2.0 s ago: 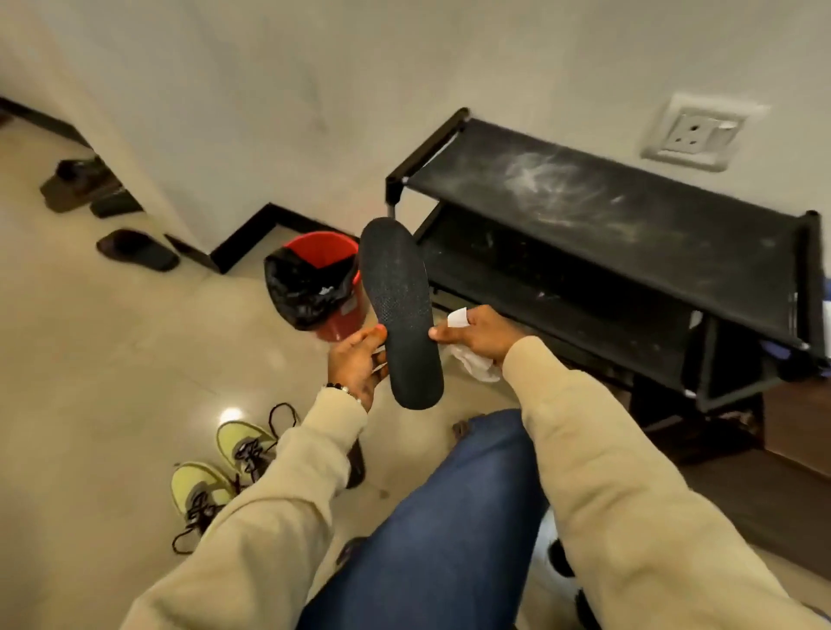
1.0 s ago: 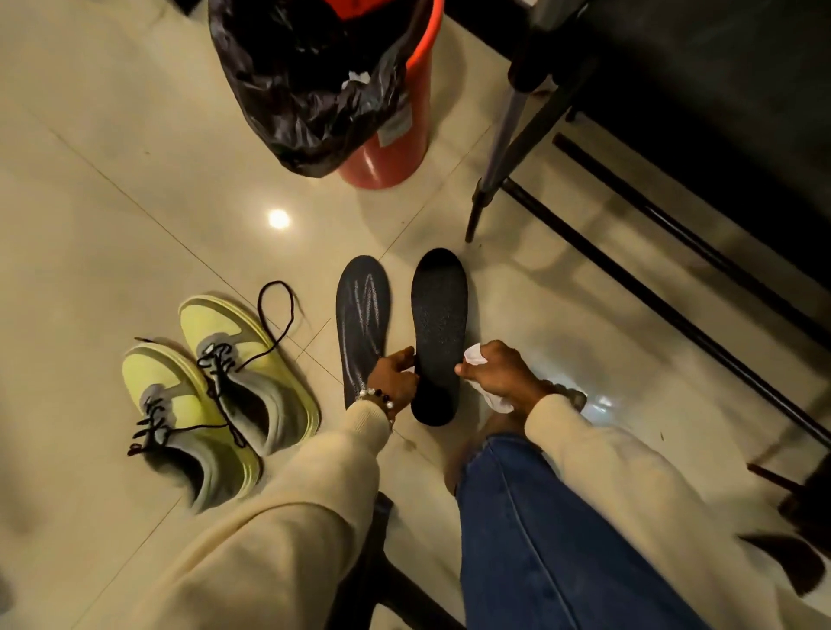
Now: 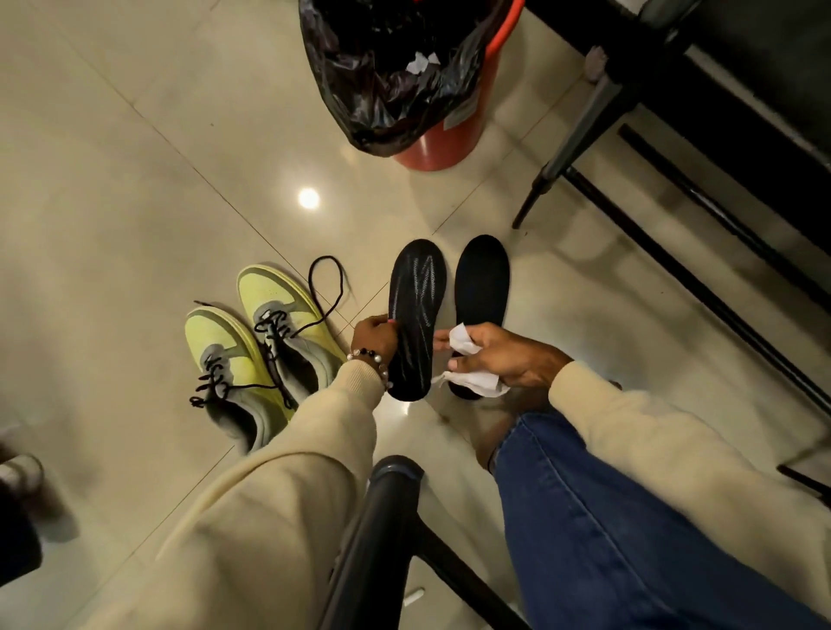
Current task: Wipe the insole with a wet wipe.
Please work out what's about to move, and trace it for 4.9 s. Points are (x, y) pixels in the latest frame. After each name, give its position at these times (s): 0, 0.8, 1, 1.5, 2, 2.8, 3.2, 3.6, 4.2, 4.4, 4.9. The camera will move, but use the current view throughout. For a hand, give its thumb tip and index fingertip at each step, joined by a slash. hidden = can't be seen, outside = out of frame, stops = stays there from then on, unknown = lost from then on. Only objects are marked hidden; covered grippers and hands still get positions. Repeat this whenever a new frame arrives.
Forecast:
black insole with white marks: (414, 320) (656, 128) outside outside outside outside outside outside outside outside outside
white wet wipe: (470, 364) hidden hidden hidden hidden outside outside outside outside outside outside

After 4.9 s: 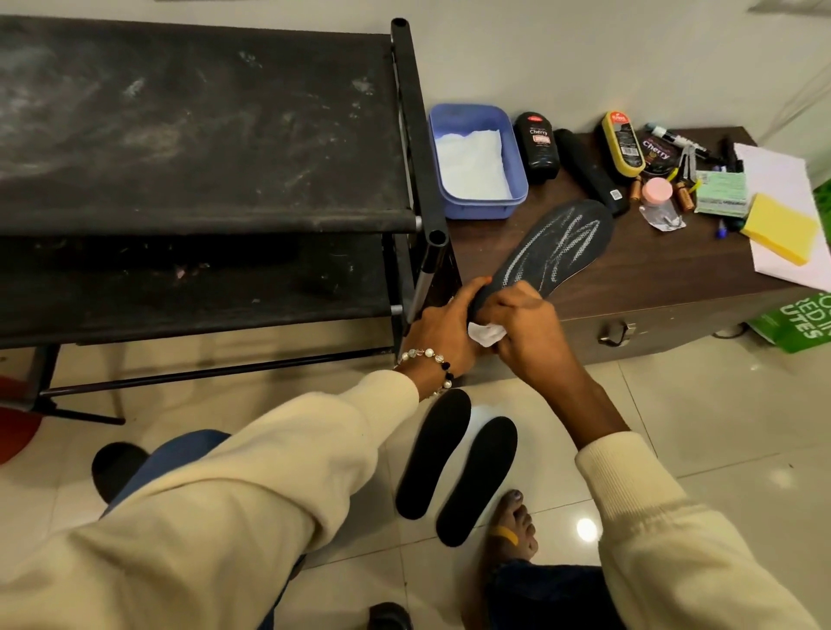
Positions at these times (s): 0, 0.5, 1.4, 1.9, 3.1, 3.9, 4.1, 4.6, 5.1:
white wet wipe: (487, 334) (506, 308) (486, 319) (521, 310) (519, 333) (515, 329) (524, 312) (486, 314) (502, 299)
left hand: (499, 331)/(480, 270) (511, 336)/(482, 271) (504, 326)/(485, 276) (513, 335)/(488, 277) (516, 331)/(488, 277) (517, 334)/(489, 278) (513, 337)/(489, 278) (493, 323)/(485, 285) (513, 337)/(489, 282)
right hand: (481, 325)/(479, 329) (503, 303)/(499, 307) (485, 314)/(486, 315) (524, 324)/(520, 318) (520, 324)/(510, 333) (523, 312)/(514, 326) (531, 316)/(522, 318) (485, 318)/(483, 319) (499, 304)/(499, 304)

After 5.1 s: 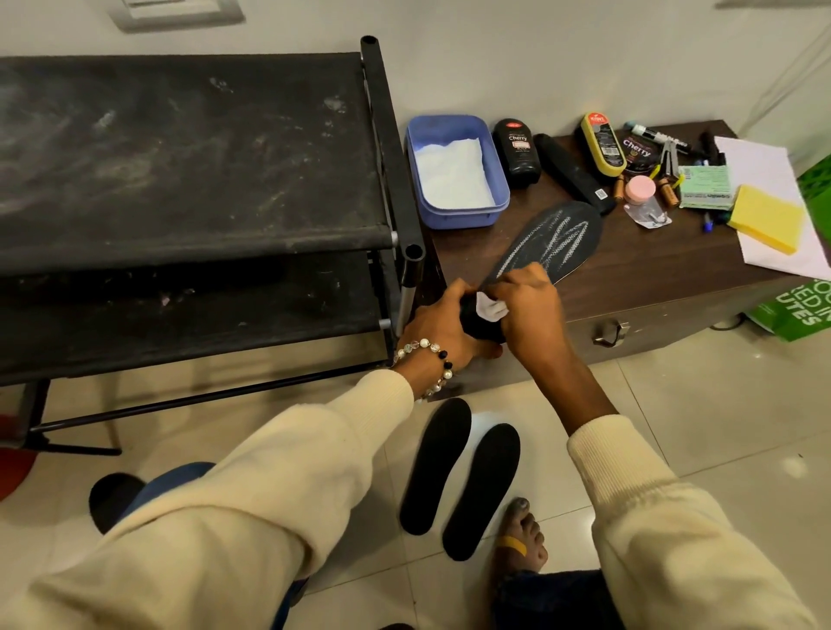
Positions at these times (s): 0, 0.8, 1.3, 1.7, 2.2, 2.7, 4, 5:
white wet wipe: (491, 307) (492, 291) (488, 296) (492, 295) (515, 277) (505, 291) (511, 317) (562, 302)
left hand: (503, 345)/(477, 290) (507, 333)/(468, 290) (506, 334)/(452, 299) (505, 333)/(453, 299) (486, 310)/(467, 290) stops
right hand: (487, 312)/(488, 311) (507, 292)/(496, 285) (495, 299)/(489, 311) (508, 299)/(499, 303) (511, 278)/(507, 276) (524, 293)/(512, 287) (530, 312)/(514, 309) (564, 307)/(553, 299)

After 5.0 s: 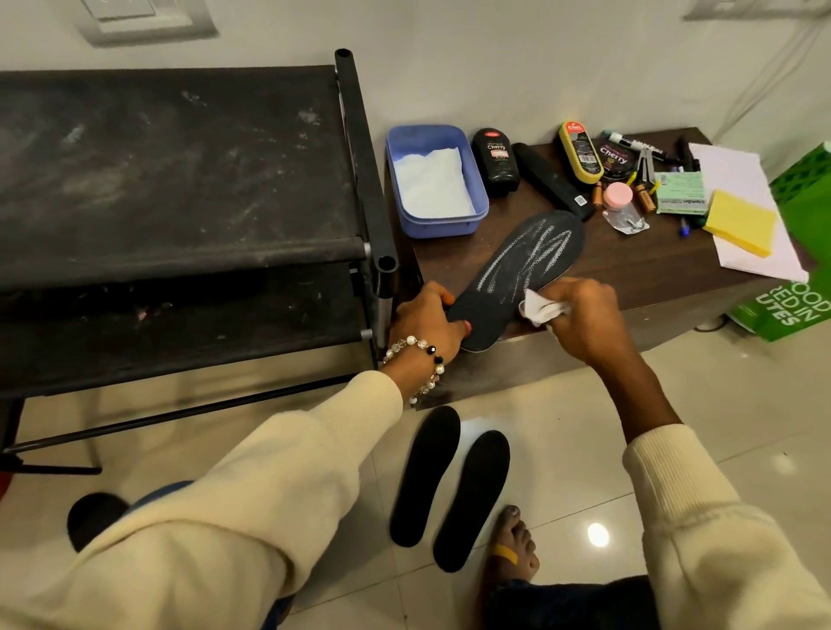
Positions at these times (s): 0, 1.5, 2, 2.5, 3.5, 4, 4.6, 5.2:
white wet wipe: (541, 308) (490, 281) (460, 289) (473, 280) (473, 314) (528, 310) (492, 302) (506, 296)
left hand: (468, 318)/(449, 299) (485, 341)/(444, 295) (480, 337)/(437, 294) (485, 341)/(438, 294) (488, 337)/(438, 293) (483, 343)/(438, 292) (487, 325)/(455, 287) (482, 329)/(456, 287)
right hand: (544, 312)/(534, 305) (512, 284)/(504, 274) (480, 291)/(474, 290) (493, 285)/(485, 287) (485, 311)/(480, 306) (527, 315)/(519, 309) (507, 303)/(496, 291) (527, 301)/(512, 289)

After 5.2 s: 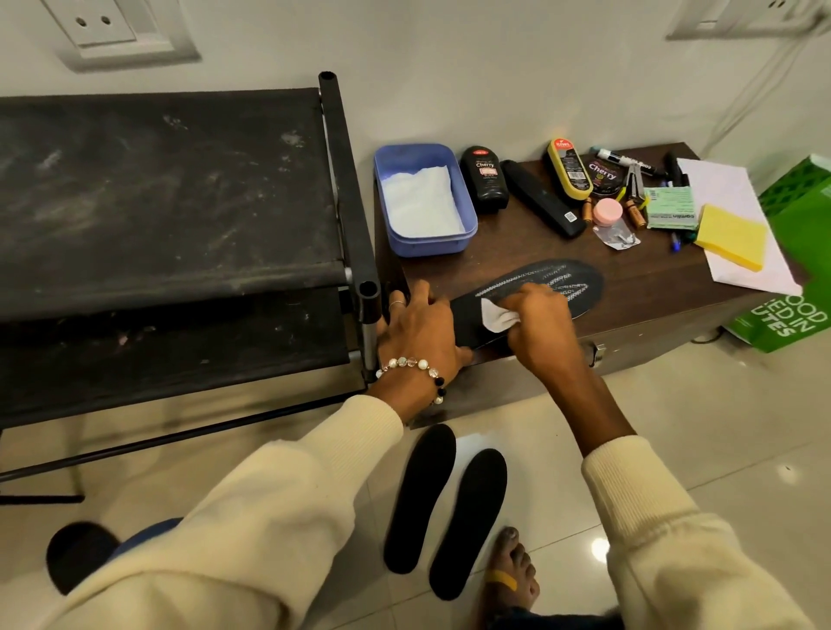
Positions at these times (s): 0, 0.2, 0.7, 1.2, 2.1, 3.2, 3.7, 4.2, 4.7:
white wet wipe: (497, 316) (475, 321) (469, 321) (488, 302) (487, 302) (498, 322) (508, 324) (519, 317) (525, 319)
right hand: (518, 321)/(503, 309) (495, 323)/(482, 312) (484, 316)/(469, 302) (503, 302)/(497, 295) (503, 295)/(499, 289) (520, 323)/(503, 305) (523, 321)/(513, 315) (529, 325)/(519, 311) (543, 324)/(532, 310)

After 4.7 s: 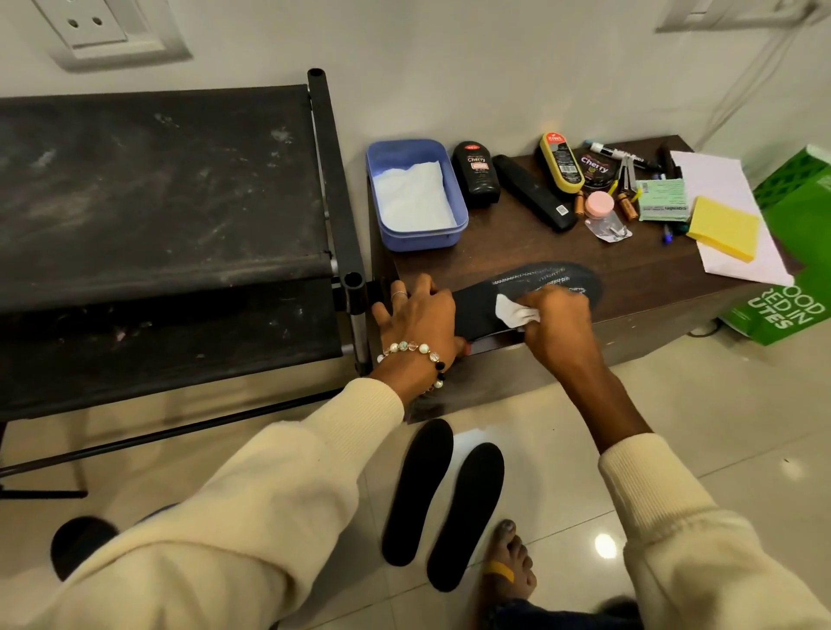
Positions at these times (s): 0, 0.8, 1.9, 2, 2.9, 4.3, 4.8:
white wet wipe: (515, 312) (514, 299) (475, 306) (485, 298) (501, 291) (499, 318) (482, 337)
right hand: (533, 316)/(523, 302) (515, 302)/(512, 296) (492, 304)/(484, 296) (504, 297)/(497, 288) (517, 292)/(512, 280) (519, 318)/(506, 297) (504, 346)/(492, 338)

